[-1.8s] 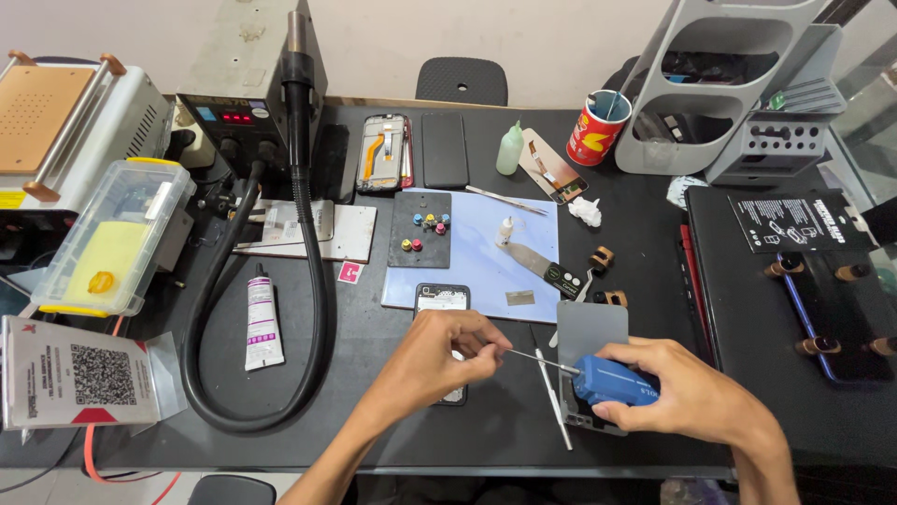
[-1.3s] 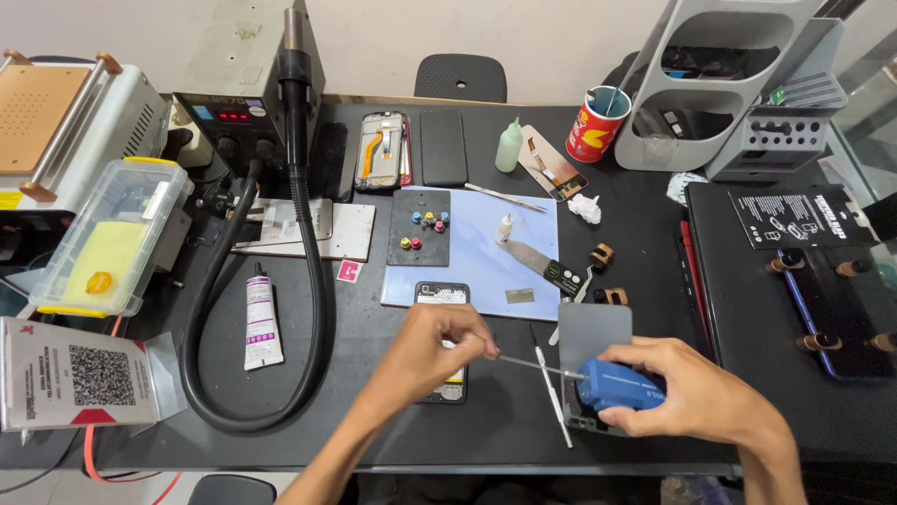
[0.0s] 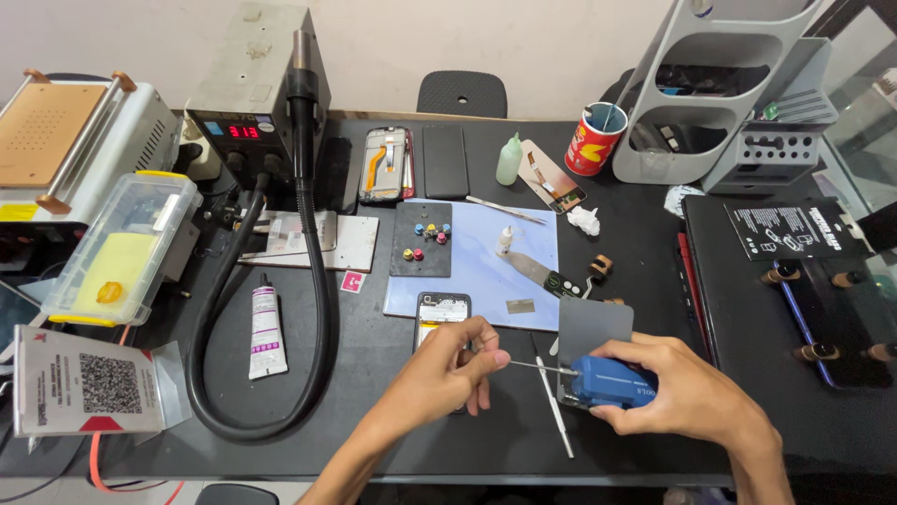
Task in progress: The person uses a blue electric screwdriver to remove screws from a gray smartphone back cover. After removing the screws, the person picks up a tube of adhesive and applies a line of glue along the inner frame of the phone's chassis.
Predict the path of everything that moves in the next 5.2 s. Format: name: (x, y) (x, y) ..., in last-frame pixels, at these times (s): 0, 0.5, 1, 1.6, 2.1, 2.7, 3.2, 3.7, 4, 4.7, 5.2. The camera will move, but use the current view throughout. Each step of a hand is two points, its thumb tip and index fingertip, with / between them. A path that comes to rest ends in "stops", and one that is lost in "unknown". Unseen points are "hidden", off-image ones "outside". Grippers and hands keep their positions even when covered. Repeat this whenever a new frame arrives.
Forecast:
blue electric screwdriver: (612, 383) (613, 379) (611, 380) (654, 356) (615, 378) (607, 380) (620, 382) (647, 362) (641, 367) (571, 351) (565, 345)
gray phone back cover: (594, 351) (599, 346) (598, 345) (644, 318) (605, 339) (593, 344) (603, 345) (635, 322) (622, 329) (414, 261) (411, 253)
left hand: (508, 356)/(492, 365) (504, 362)/(487, 367) (497, 369)/(480, 374) (438, 321)/(427, 332) (511, 360)/(495, 354) (492, 368)/(474, 365) (483, 386)/(469, 380) (504, 350)/(507, 346) (508, 353)/(490, 351) (435, 285)/(422, 294) (433, 281)/(434, 291)
right hand: (598, 420)/(588, 359) (599, 415)/(589, 355) (599, 415)/(589, 351) (629, 383)/(636, 324) (594, 408)/(593, 350) (591, 416)/(584, 358) (612, 419)/(602, 362) (625, 391)/(631, 341) (621, 399)/(623, 342) (553, 368)/(553, 314) (544, 364)/(552, 311)

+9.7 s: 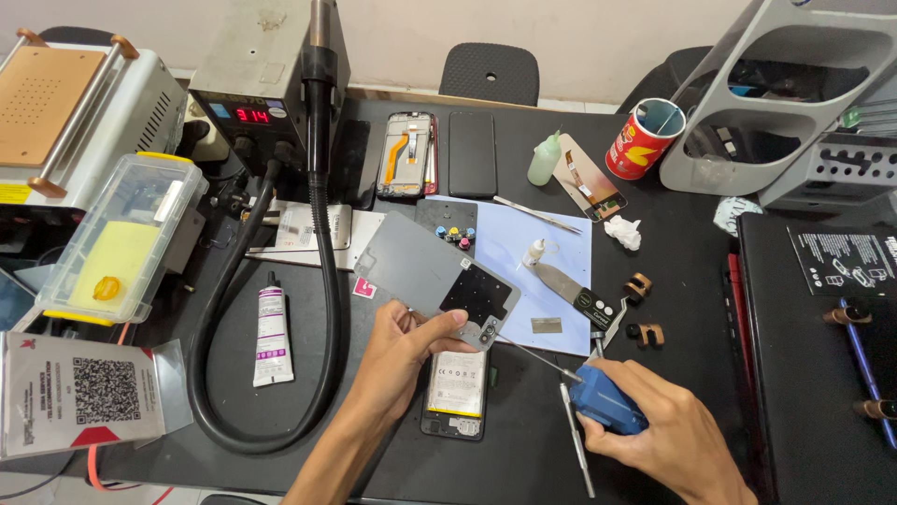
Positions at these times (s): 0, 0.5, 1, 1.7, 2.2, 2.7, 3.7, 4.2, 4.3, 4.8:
blue electric screwdriver: (604, 400) (600, 406) (601, 407) (604, 408) (604, 409) (630, 386) (637, 409) (633, 413) stops
gray phone back cover: (437, 278) (433, 274) (433, 275) (434, 276) (434, 279) (445, 282) (539, 360) stops
left hand: (459, 314)/(452, 310) (453, 307)/(441, 307) (455, 312)/(447, 307) (456, 314)/(453, 309) (457, 314)/(457, 309) (464, 323)/(461, 316) (517, 363)/(513, 341) (509, 365)/(503, 356) (507, 367)/(501, 358) (502, 363)/(501, 344)
right hand: (580, 418)/(589, 359) (575, 424)/(583, 366) (574, 428)/(585, 366) (578, 429)/(585, 370) (576, 431)/(584, 370) (603, 402)/(618, 350) (608, 438)/(612, 369) stops

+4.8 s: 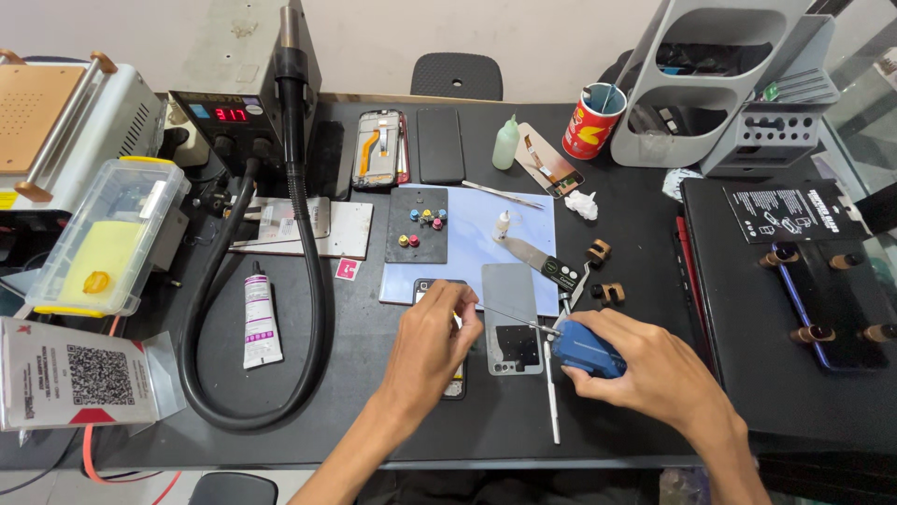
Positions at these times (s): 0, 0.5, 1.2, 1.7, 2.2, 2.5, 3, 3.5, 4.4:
blue electric screwdriver: (589, 351) (598, 354) (650, 309) (650, 320) (657, 323) (654, 327) (653, 331) (648, 331) (626, 333)
left hand: (473, 313)/(470, 296) (475, 314)/(480, 321) (490, 319)/(480, 330) (490, 321)/(472, 324) (487, 326)/(478, 326) (482, 328)/(479, 324) (468, 330)/(490, 303) (433, 282)/(414, 300) (259, 294)/(229, 278)
right hand: (566, 376)/(568, 317) (574, 378)/(573, 318) (620, 317)/(646, 291) (618, 308)/(651, 284) (629, 297)/(670, 296) (625, 298)/(667, 298) (624, 304)/(666, 302) (621, 307)/(664, 299) (277, 355)/(275, 305)

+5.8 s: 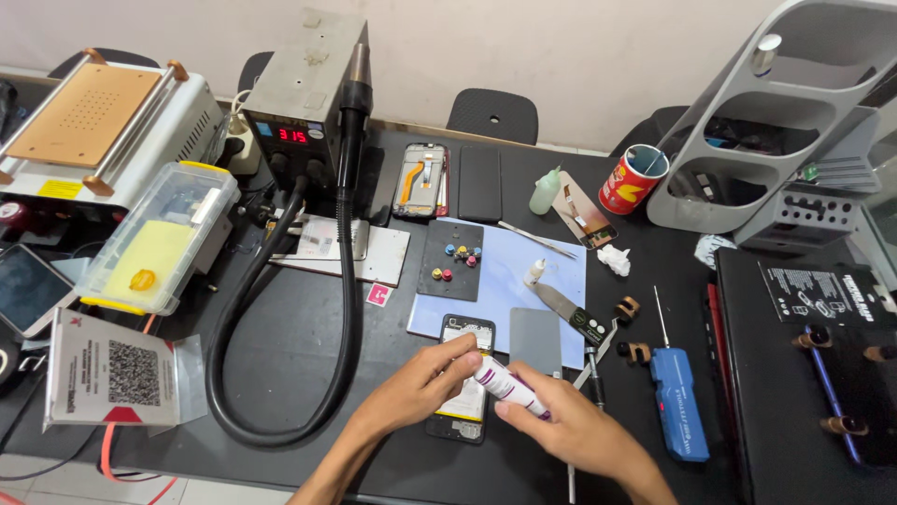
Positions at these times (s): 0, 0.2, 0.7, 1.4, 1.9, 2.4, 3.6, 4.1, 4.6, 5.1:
white and purple adhesive tube: (510, 387) (507, 382) (501, 381) (501, 377) (545, 360) (543, 355) (622, 334) (571, 351) (574, 351) (579, 358)
phone chassis with exposed battery: (461, 379) (461, 379) (461, 379) (461, 379) (461, 379) (461, 379) (488, 396) (501, 405) stops
left hand: (479, 358)/(468, 374) (475, 346)/(454, 378) (476, 344)/(443, 387) (473, 355)/(464, 378) (421, 331)/(405, 329) (435, 329)/(414, 318) (501, 376)/(506, 335) (511, 370)/(526, 367) (487, 359)/(535, 381) (497, 351)/(526, 358)
right hand: (496, 410)/(502, 399) (492, 409)/(508, 364) (501, 404)/(515, 376) (503, 398)/(505, 363) (526, 362)/(542, 347) (524, 360)/(544, 341) (618, 353)/(600, 313) (576, 341)/(544, 330) (574, 334)/(548, 333) (575, 342)/(551, 337)

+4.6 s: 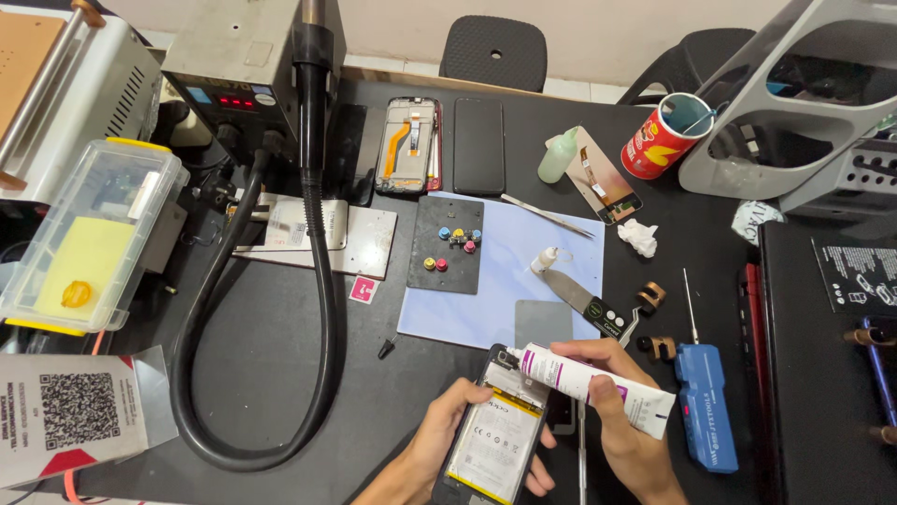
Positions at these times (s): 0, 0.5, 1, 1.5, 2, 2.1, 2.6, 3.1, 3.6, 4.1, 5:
white and purple adhesive tube: (596, 387) (601, 392) (601, 397) (600, 401) (602, 402) (600, 403) (598, 409) (597, 411) (594, 411) (594, 412) (585, 420)
left hand: (487, 388)/(545, 412) (500, 382)/(534, 379) (473, 357)/(548, 412) (475, 359)/(545, 421) (474, 359)/(543, 426) (475, 359)/(542, 426) (473, 359)/(536, 418) (472, 359)/(531, 418) (467, 348)/(554, 413) stops
right hand: (598, 372)/(562, 358) (597, 376)/(566, 362) (596, 379)/(564, 365) (594, 378)/(565, 366) (594, 380)/(564, 366) (594, 383)/(564, 368) (590, 385)/(562, 370) (590, 389)/(559, 373) (585, 390)/(558, 372) (588, 392)/(560, 376) (578, 396)/(549, 381)

